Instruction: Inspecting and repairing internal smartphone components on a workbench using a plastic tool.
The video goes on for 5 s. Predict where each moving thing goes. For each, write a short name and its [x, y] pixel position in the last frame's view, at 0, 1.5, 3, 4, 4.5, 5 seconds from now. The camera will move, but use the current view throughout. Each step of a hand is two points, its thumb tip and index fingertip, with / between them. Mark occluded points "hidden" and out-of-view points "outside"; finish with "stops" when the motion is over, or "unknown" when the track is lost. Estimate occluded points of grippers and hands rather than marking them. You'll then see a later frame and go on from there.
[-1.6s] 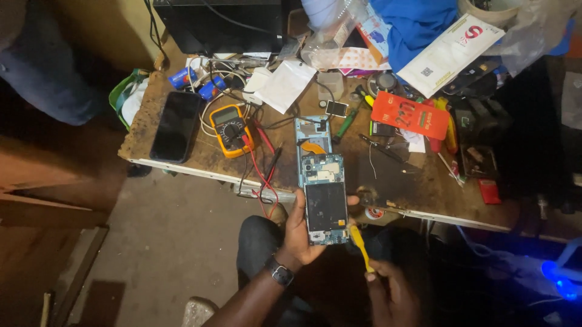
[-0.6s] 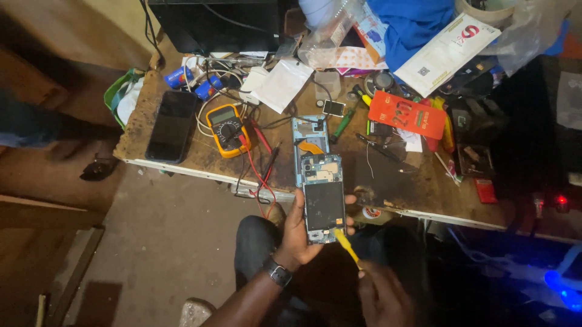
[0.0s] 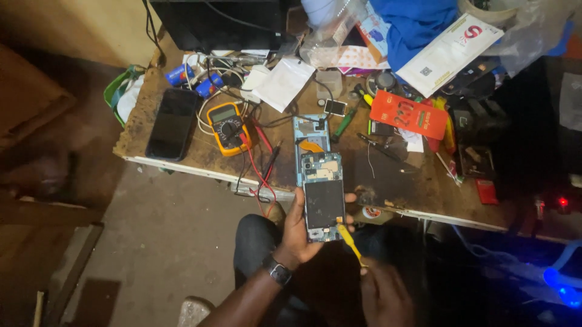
right hand: [366, 274]/[360, 260] [365, 274]/[359, 255] [362, 277]/[357, 255] [361, 279]/[355, 254] [371, 272]/[370, 250] [370, 272]/[369, 253]

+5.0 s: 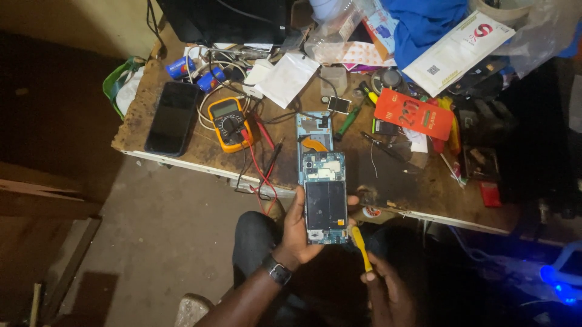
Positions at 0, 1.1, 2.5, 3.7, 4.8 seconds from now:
left hand: [298, 189]/[339, 182] [301, 189]/[344, 189] [300, 189]/[342, 189] [313, 203]/[349, 210] [317, 205]/[358, 218]
right hand: [370, 274]/[369, 255] [365, 277]/[360, 254] [376, 265]/[365, 245] [374, 248]/[364, 224] [376, 248]/[369, 225]

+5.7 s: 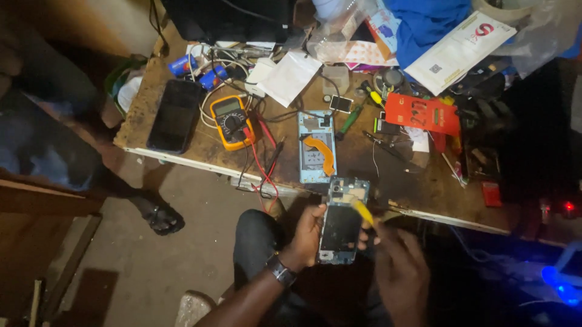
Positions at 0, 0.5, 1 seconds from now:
right hand: [385, 247]/[377, 224] [372, 249]/[367, 227] [390, 244]/[392, 226]

